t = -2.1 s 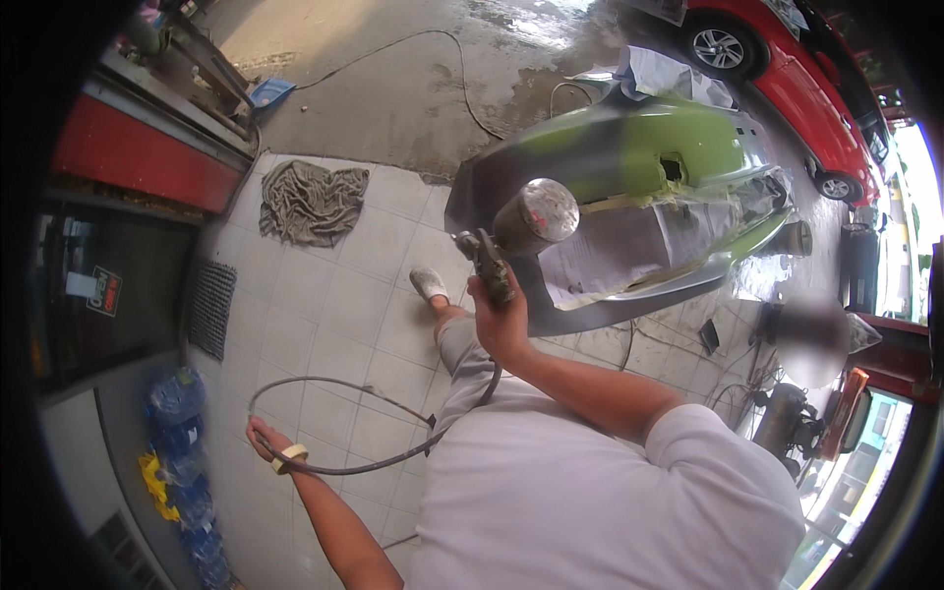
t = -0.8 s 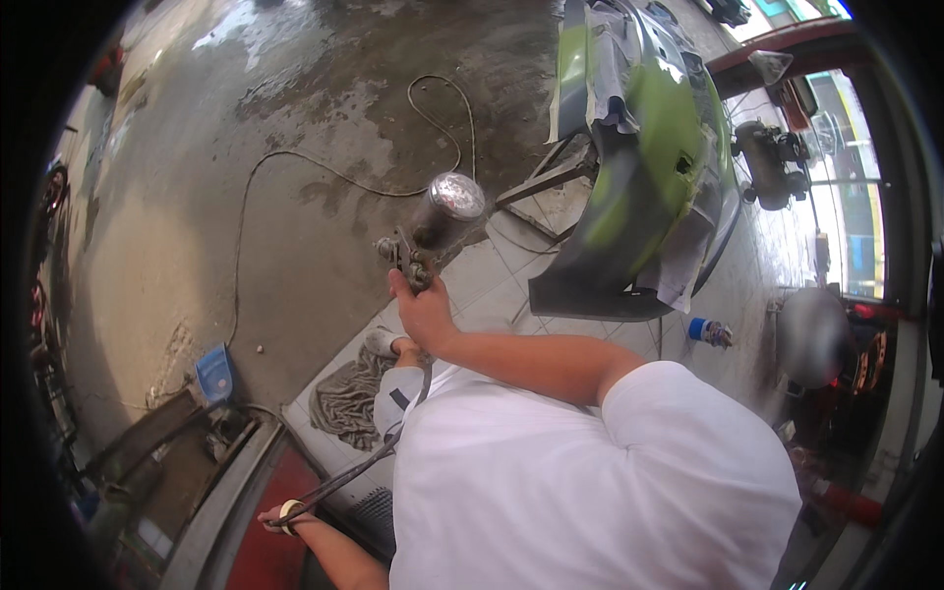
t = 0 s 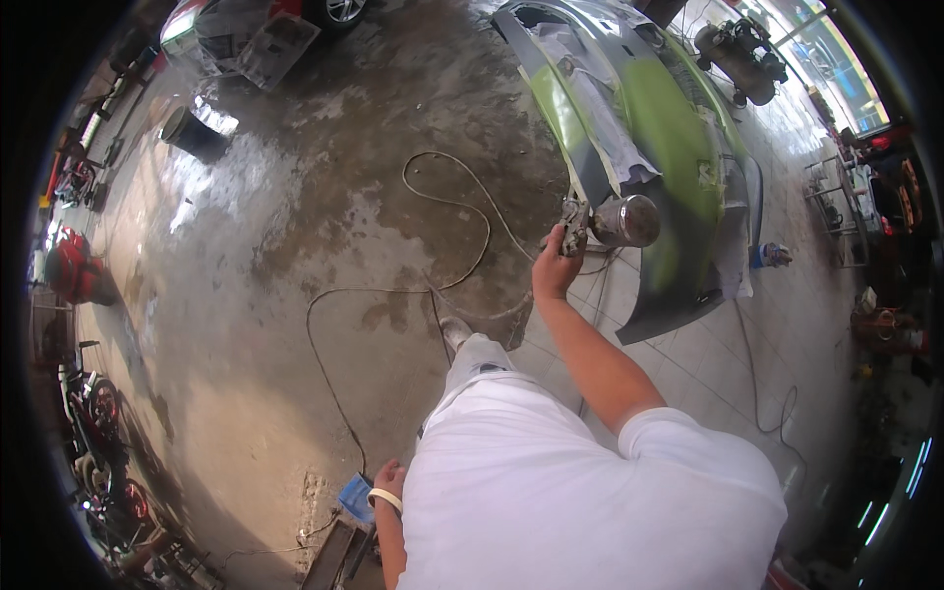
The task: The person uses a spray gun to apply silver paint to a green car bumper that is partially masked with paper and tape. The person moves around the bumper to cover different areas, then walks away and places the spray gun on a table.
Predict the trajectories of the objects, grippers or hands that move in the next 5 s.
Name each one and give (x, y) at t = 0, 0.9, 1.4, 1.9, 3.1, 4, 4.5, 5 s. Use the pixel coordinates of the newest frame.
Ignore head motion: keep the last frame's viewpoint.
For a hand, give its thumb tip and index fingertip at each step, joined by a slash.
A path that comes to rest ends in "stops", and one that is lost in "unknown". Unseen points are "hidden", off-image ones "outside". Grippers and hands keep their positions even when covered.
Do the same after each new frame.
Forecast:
metal spray gun with paint cup: (593, 224) (586, 213) (590, 210) (601, 185) (578, 199) (603, 150) (568, 196) (582, 154)
long air hose: (494, 314) (451, 284) (468, 273) (474, 246) (466, 263) (483, 199) (444, 243) (440, 186)
left hand: (401, 470)/(394, 462) (260, 344)/(262, 341) (312, 344)/(313, 341) (304, 333)/(305, 332) (317, 337)/(319, 336) (310, 315)/(310, 314) (301, 313)/(303, 312) (274, 248)/(277, 249)
right hand: (556, 226)/(569, 223) (561, 198)/(549, 214) (562, 198)/(544, 218) (573, 174)/(556, 192) (553, 187)/(544, 199) (570, 138)/(562, 146) (538, 184)/(526, 196) (549, 135)/(538, 146)

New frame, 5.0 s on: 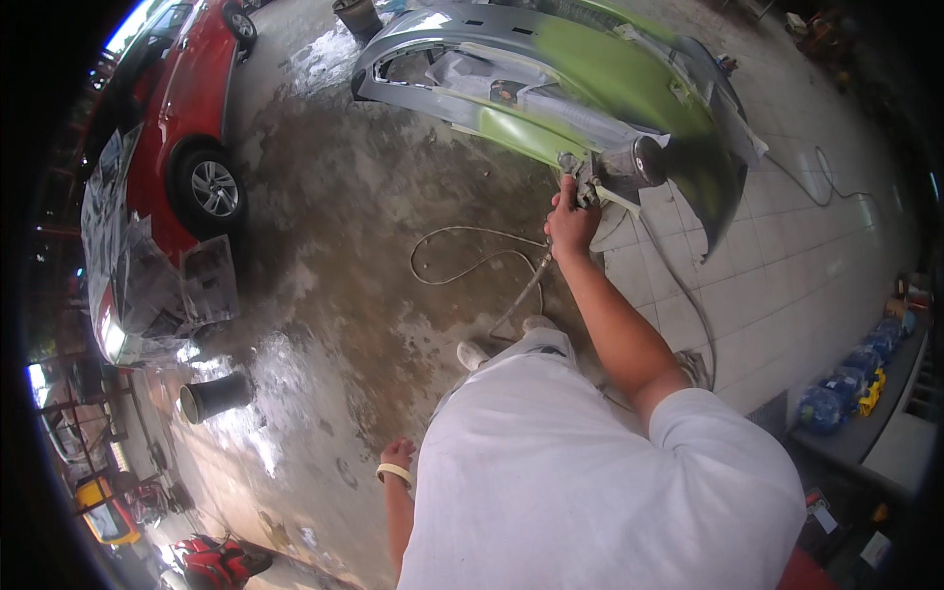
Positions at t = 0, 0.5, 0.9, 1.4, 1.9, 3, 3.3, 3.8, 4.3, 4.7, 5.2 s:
metal spray gun with paint cup: (602, 174) (586, 184) (582, 201) (571, 164) (589, 150) (572, 140) (568, 140) (560, 138) (551, 107) (537, 136) (529, 114)
long air hose: (519, 299) (485, 295) (488, 293) (477, 268) (555, 302) (596, 294) (595, 292) (590, 292) (563, 269) (574, 287) (559, 272)
left hand: (406, 441)/(406, 438) (381, 451)/(382, 450) (372, 431)/(373, 431) (367, 407)/(369, 407) (380, 411)/(381, 412) (373, 373)/(375, 372) (379, 374)/(379, 372) (381, 381)/(382, 381) (381, 381)/(384, 381) (388, 381)/(391, 383) (389, 378)/(392, 379)
right hand: (563, 181)/(558, 194) (550, 182)/(539, 198) (548, 195)/(542, 207) (531, 165)/(524, 179) (557, 178)/(562, 188) (552, 175)/(572, 159) (551, 171)/(568, 156) (539, 171)/(559, 158) (526, 140)/(546, 125) (520, 169)/(537, 161) (508, 144)/(527, 131)

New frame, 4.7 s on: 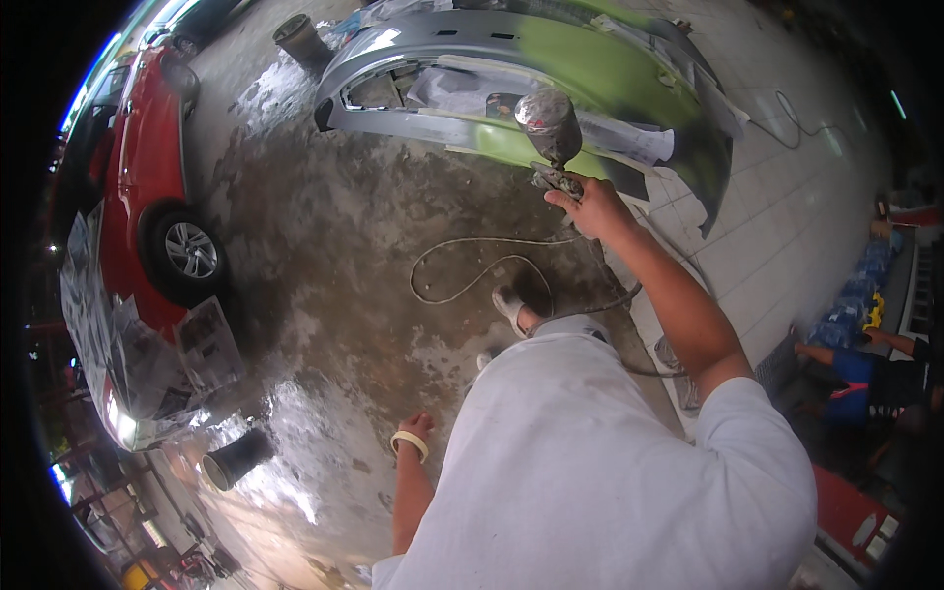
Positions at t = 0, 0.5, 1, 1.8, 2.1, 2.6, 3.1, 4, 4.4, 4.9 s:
metal spray gun with paint cup: (555, 155) (545, 133) (540, 110) (513, 105) (498, 138) (506, 109) (503, 99) (486, 147) (503, 166) (505, 178)
long air hose: (617, 302) (602, 292) (586, 281) (567, 279) (576, 289) (564, 277) (553, 275) (535, 295) (499, 302) (497, 312)
left hand: (425, 414)/(427, 414) (426, 411)/(428, 410) (429, 409)/(433, 409) (438, 409)/(441, 407) (439, 407)/(443, 406) (437, 410)/(442, 408) (434, 411)/(438, 411) (435, 407)/(439, 409) (433, 415)/(438, 417) (427, 434)/(430, 436)
right hand: (546, 193)/(556, 179) (531, 169)/(543, 150) (523, 152)/(537, 136) (497, 145)/(513, 131) (484, 176)/(501, 161) (487, 148)/(506, 136) (481, 137)/(505, 133) (467, 183)/(485, 166) (473, 193)/(492, 178) (479, 198)/(491, 195)

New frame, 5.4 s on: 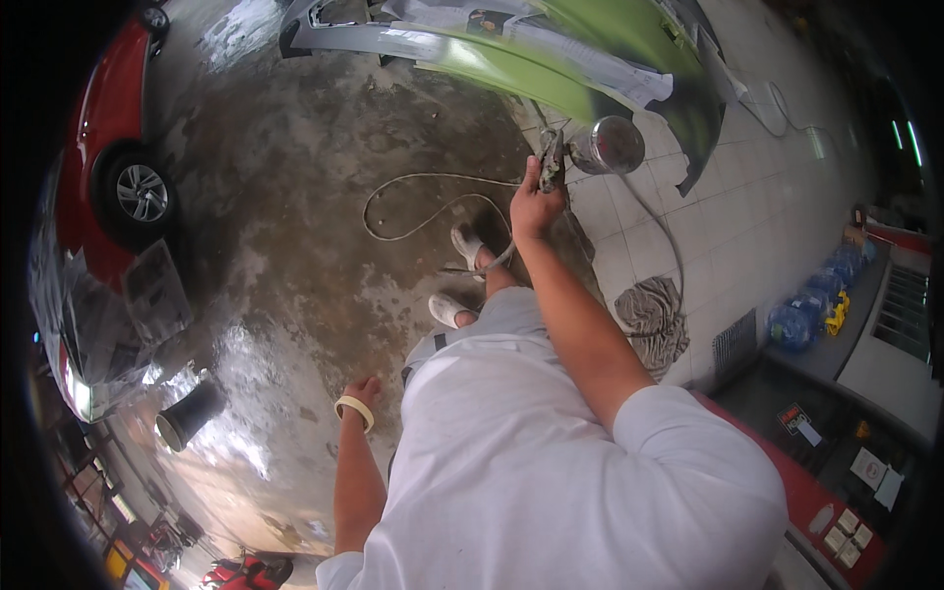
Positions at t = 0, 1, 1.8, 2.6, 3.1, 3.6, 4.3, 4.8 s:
metal spray gun with paint cup: (572, 153) (509, 242) (523, 282) (542, 289) (515, 285) (421, 276) (302, 82) (276, 48)
long air hose: (494, 265) (604, 252) (645, 236) (616, 214) (548, 232) (477, 262) (333, 198) (287, 151)
left hand: (373, 379)/(373, 379) (457, 408)/(453, 404) (488, 299)/(480, 289) (511, 295)/(504, 307) (494, 291)/(488, 293) (406, 307)/(403, 300) (359, 394)/(360, 395) (289, 321)/(292, 317)
right hand: (531, 157)/(547, 152) (523, 282)/(511, 252) (600, 308)/(577, 285) (593, 321)/(568, 297) (551, 324)/(525, 293) (444, 321)/(425, 290) (292, 103)/(305, 114) (262, 67)/(278, 80)

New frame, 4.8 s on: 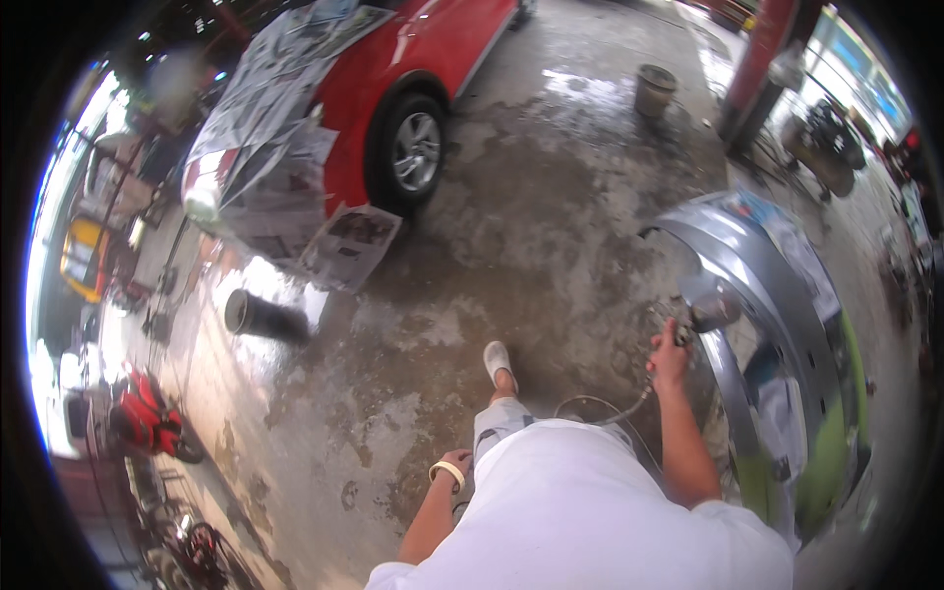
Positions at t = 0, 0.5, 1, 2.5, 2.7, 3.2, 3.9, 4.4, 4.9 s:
metal spray gun with paint cup: (690, 316) (696, 287) (712, 287) (708, 274) (710, 276) (712, 281) (713, 276) (700, 267) (689, 284)
long air hose: (622, 414) (601, 352) (599, 282) (612, 258) (615, 262) (614, 266) (618, 262) (610, 255) (596, 268)
left hand: (467, 459)/(468, 454) (398, 330)/(397, 336) (432, 286)/(426, 291) (475, 187)/(469, 193) (474, 191)/(468, 196) (466, 200)/(459, 205) (472, 198)/(465, 202) (475, 201)/(471, 206) (464, 225)/(463, 228)
right hand: (671, 320)/(663, 337) (679, 271)/(665, 286) (695, 269)/(677, 273) (692, 251)/(678, 261) (695, 253)/(683, 263) (699, 258)/(689, 272) (699, 254)/(690, 268) (683, 246)/(681, 258) (669, 259)/(660, 272)

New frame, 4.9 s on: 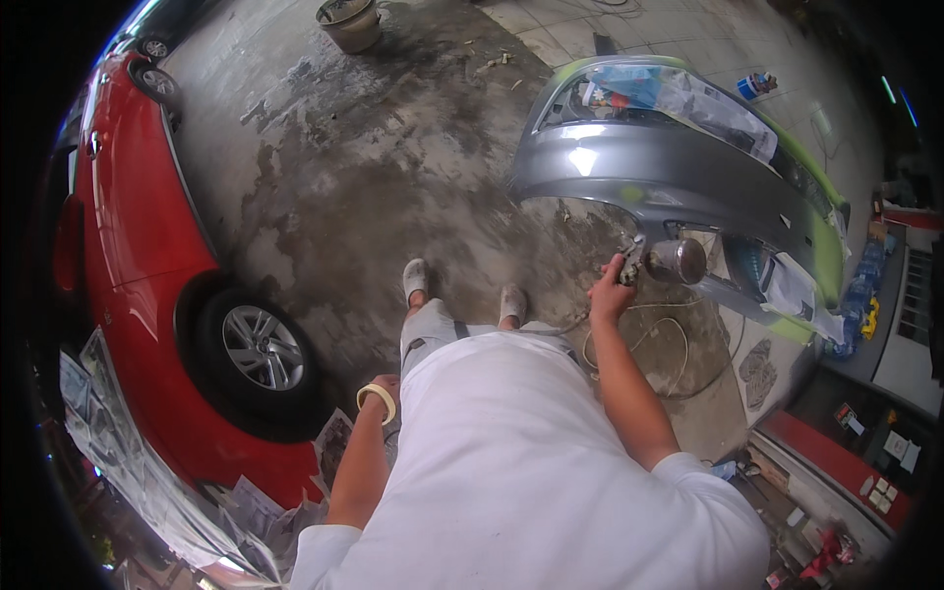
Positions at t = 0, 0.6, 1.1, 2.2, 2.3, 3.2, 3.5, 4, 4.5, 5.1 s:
metal spray gun with paint cup: (649, 261) (608, 290) (589, 326) (605, 415) (608, 417) (653, 452) (685, 442) (706, 428) (743, 432) (888, 274)
long air hose: (561, 329) (497, 343) (582, 384) (658, 467) (657, 469) (713, 393) (716, 358) (737, 366) (743, 405) (769, 388)
left hand: (399, 383)/(399, 381) (340, 305)/(342, 310) (356, 255)/(359, 259) (559, 351)/(558, 345) (599, 374)/(602, 364) (660, 431)/(665, 430) (690, 418)/(695, 421) (706, 400)/(712, 403) (742, 398)/(740, 396) (749, 402)/(730, 403)
right hand: (614, 256)/(608, 265) (570, 279)/(561, 290) (547, 307)/(544, 310) (572, 408)/(588, 403) (575, 412)/(589, 405) (637, 428)/(630, 432) (667, 420)/(662, 425) (688, 407)/(686, 412) (730, 416)/(727, 417) (878, 281)/(866, 287)

